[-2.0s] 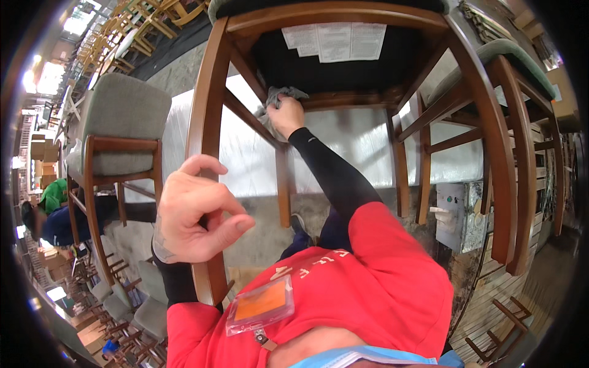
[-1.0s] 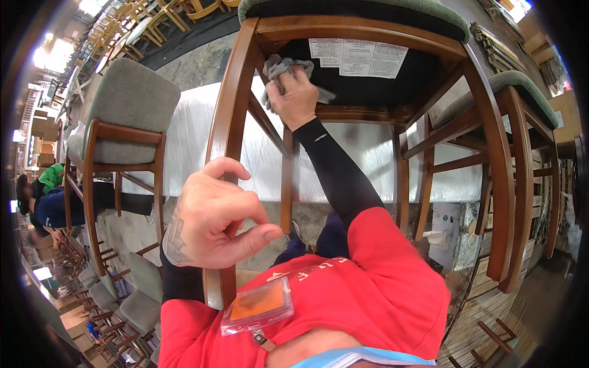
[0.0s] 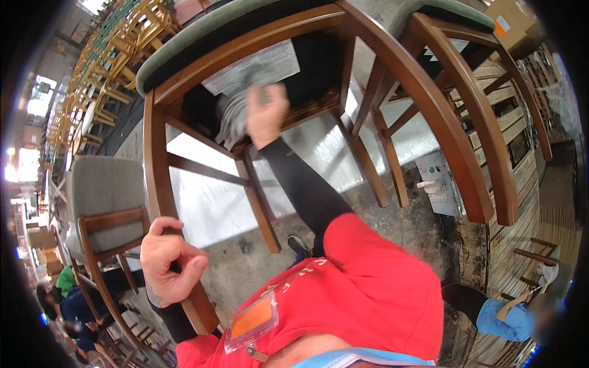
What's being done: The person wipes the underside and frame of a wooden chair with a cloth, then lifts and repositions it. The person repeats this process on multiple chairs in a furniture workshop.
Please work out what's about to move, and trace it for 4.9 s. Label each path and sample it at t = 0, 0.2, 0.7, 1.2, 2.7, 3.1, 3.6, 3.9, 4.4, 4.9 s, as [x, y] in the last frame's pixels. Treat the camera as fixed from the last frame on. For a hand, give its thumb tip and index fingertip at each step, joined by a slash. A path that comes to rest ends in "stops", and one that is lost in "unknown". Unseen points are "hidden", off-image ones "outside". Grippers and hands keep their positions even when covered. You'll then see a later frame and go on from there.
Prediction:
gray cloth: [239, 110] [355, 43] [343, 71] [337, 49] [298, 107] [319, 101] [211, 130] [219, 119] [211, 92] [224, 80]
left hand: [206, 258]/[198, 262] [205, 254]/[196, 259] [204, 255]/[193, 258] [204, 254]/[193, 260] [214, 265]/[200, 261] [221, 267]/[204, 265] [220, 260]/[204, 262] [220, 254]/[205, 258] [208, 243]/[198, 248] [211, 248]/[201, 254]
right hand: [254, 87]/[261, 85] [324, 44]/[336, 37] [331, 60]/[335, 60] [324, 46]/[327, 46] [277, 122]/[279, 113] [307, 117]/[310, 112] [206, 120]/[214, 124] [206, 121]/[217, 112] [240, 60]/[225, 59] [260, 54]/[247, 56]

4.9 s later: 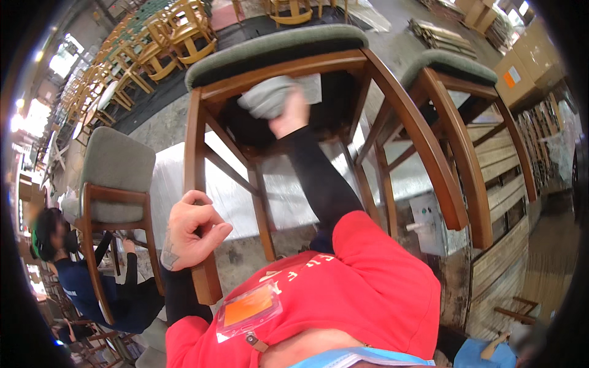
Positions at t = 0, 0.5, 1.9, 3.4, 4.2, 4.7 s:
gray cloth: [267, 97] [346, 115] [298, 189] stops
wooden chair with green cushions: [446, 115] [446, 115] [467, 135] [448, 120] [531, 155] [529, 160]
left hand: [229, 228]/[218, 232] [236, 244]/[222, 243] [122, 235]/[125, 228] [390, 117]/[392, 120] [517, 71]/[512, 66] [529, 104]/[526, 94]
right hand: [293, 81]/[282, 81] [349, 122]/[350, 119] [471, 202]/[459, 165] [489, 95]/[478, 99] [550, 170]/[546, 165] [533, 188]/[530, 185]

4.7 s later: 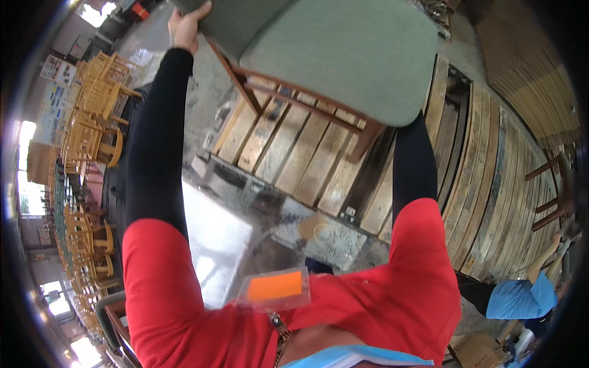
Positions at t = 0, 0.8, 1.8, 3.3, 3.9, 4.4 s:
gray cloth: [183, 341] [183, 341] [183, 341] [147, 363] [181, 279] [181, 289]
wooden chair with green cushions: [114, 322] [114, 322] [114, 322] [140, 345] [130, 300] [134, 317]
wooden chair with green cushions: [318, 64] outside stops
left hand: [206, 4]/outside [274, 284]/[271, 293] outside outside outside/[142, 365] outside
right hand: [404, 64]/[394, 64] [323, 273]/[331, 274] [210, 334]/[211, 329] [127, 342]/[133, 337] [147, 234]/[152, 230] [141, 254]/[145, 243]

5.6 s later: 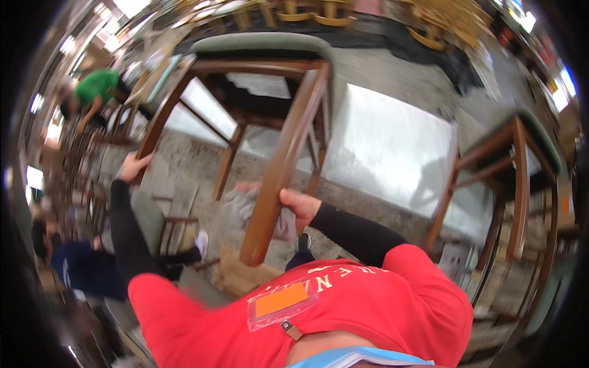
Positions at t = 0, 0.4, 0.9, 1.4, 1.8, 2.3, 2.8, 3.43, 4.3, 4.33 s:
gray cloth: [244, 212] [356, 171] [477, 200] [441, 262] [533, 247] [483, 142] [480, 219] [436, 127] [388, 151] [405, 138]
wooden chair with green cushions: [262, 106] [305, 105] [429, 131] [434, 128] [431, 120] stops
left hand: [154, 153]/[148, 152] [180, 196]/[182, 185] [304, 171]/[299, 162] [341, 129]/[334, 106] [374, 173]/[370, 171] [364, 180]/[359, 184] [372, 165]/[359, 168] [298, 138]/[290, 102] [349, 163]/[329, 107] [359, 158]/[338, 106]
right hand: [286, 188]/[251, 191] [397, 148]/[370, 150] [511, 183]/[497, 176] [460, 237]/[449, 243] [545, 271]/[558, 257] [492, 126]/[512, 98] [500, 220]/[510, 205] [409, 146]/[437, 102] [395, 149]/[397, 127] [406, 134]/[409, 118]

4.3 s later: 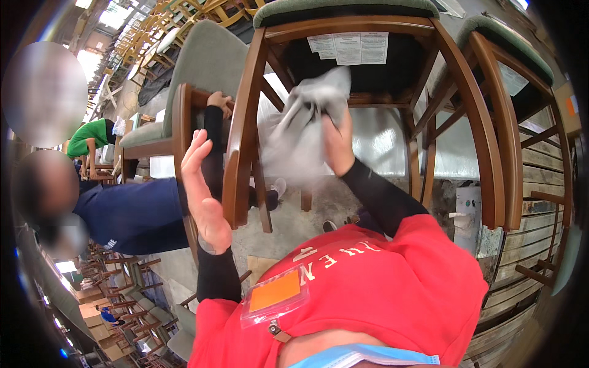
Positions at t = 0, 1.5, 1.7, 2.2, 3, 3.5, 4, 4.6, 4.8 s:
gray cloth: [304, 124] [253, 98] [309, 132] [450, 91] [423, 142] [428, 107] [399, 160] [412, 88] [391, 105]
left hand: [206, 200]/[204, 142] [252, 190]/[225, 151] [259, 178]/[240, 141] [255, 182]/[237, 148] [254, 189]/[236, 151] [251, 198]/[234, 154] [263, 182]/[259, 148] [262, 192]/[247, 166] [261, 196]/[247, 169]
right hand: [311, 116]/[311, 95] [258, 107]/[270, 87] [304, 130]/[304, 120] [431, 64]/[433, 65] [401, 134]/[409, 136] [430, 94]/[442, 89] [387, 161]/[388, 153] [420, 70]/[426, 74] [413, 94]/[408, 101]

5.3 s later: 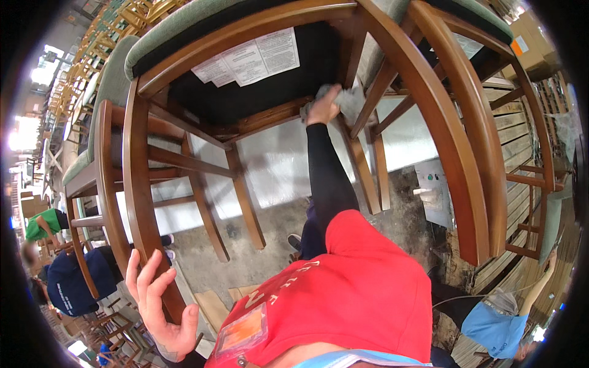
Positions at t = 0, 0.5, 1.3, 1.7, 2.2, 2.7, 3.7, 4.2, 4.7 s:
gray cloth: [336, 101] [213, 85] [212, 78] [193, 130] [208, 123] [217, 125] [261, 124] [241, 132] [238, 136]
left hand: [194, 302]/[169, 276] [195, 306]/[169, 281] [214, 303]/[183, 271] [211, 296]/[180, 266] [213, 303]/[185, 274] [214, 309]/[186, 281] [211, 314]/[183, 283] [215, 320]/[191, 279] [211, 319]/[187, 280]
right hand: [336, 79]/[322, 86] [187, 89]/[193, 86] [173, 103]/[166, 90] [167, 102]/[156, 116] [202, 142]/[194, 145] [216, 121]/[200, 123] [242, 146]/[245, 133] [244, 146]/[239, 137] [230, 136]/[242, 131]

